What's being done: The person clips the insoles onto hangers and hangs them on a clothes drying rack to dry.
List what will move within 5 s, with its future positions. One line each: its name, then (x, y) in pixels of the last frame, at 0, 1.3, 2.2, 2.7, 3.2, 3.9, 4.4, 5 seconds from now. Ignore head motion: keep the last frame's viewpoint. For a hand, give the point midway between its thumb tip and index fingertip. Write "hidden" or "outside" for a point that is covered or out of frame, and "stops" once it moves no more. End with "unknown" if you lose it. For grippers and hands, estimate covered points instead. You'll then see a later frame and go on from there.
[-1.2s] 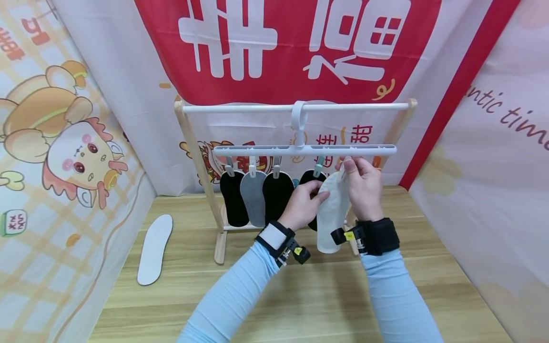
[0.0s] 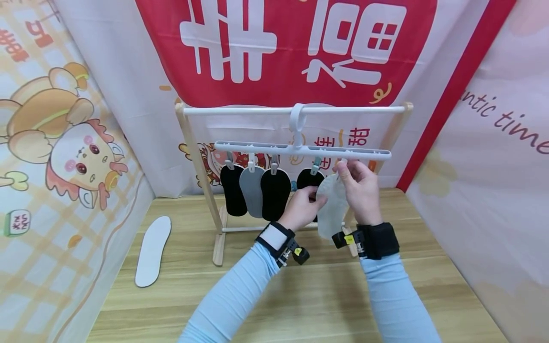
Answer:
cream insole: (331, 206) (332, 194) stops
white insole: (153, 252) (153, 252) (153, 252) (153, 252) (154, 247) (159, 249) (164, 239) (185, 233)
left hand: (321, 193) (306, 199) (232, 223) (178, 227) (152, 228) (148, 237) (150, 227) (170, 224)
right hand: (334, 162) (343, 174) (360, 216) (355, 235) (354, 249) (356, 251) (354, 256) (359, 244)

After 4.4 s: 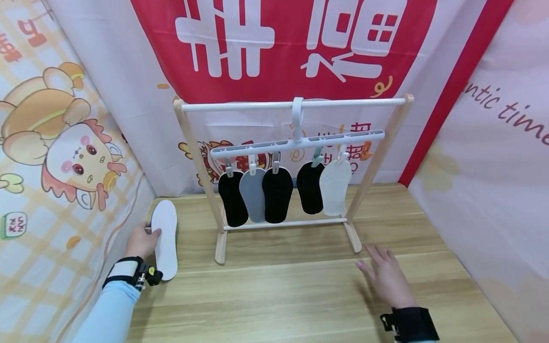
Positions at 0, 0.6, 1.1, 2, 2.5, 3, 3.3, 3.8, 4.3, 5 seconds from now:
white insole: (166, 239) (186, 234) (208, 245) (252, 259) (274, 269) (299, 260) (312, 251) (331, 241) (344, 235) (354, 234)
left hand: (152, 227) (171, 224) (196, 236) (241, 245) (264, 253) (285, 243) (298, 236) (317, 225) (327, 221) (338, 218)
right hand: (357, 252) (362, 240) (376, 208) (362, 150) (360, 147) (363, 157) (362, 163) (363, 169) stops

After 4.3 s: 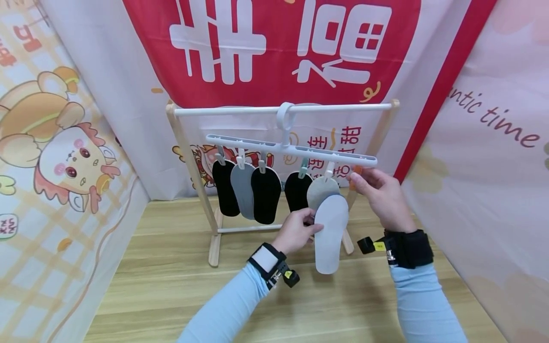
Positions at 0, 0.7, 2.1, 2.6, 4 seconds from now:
white insole: (330, 233) (340, 231) (343, 225) (345, 222) (349, 215)
left hand: (318, 222) (328, 219) (331, 214) (332, 211) (326, 210)

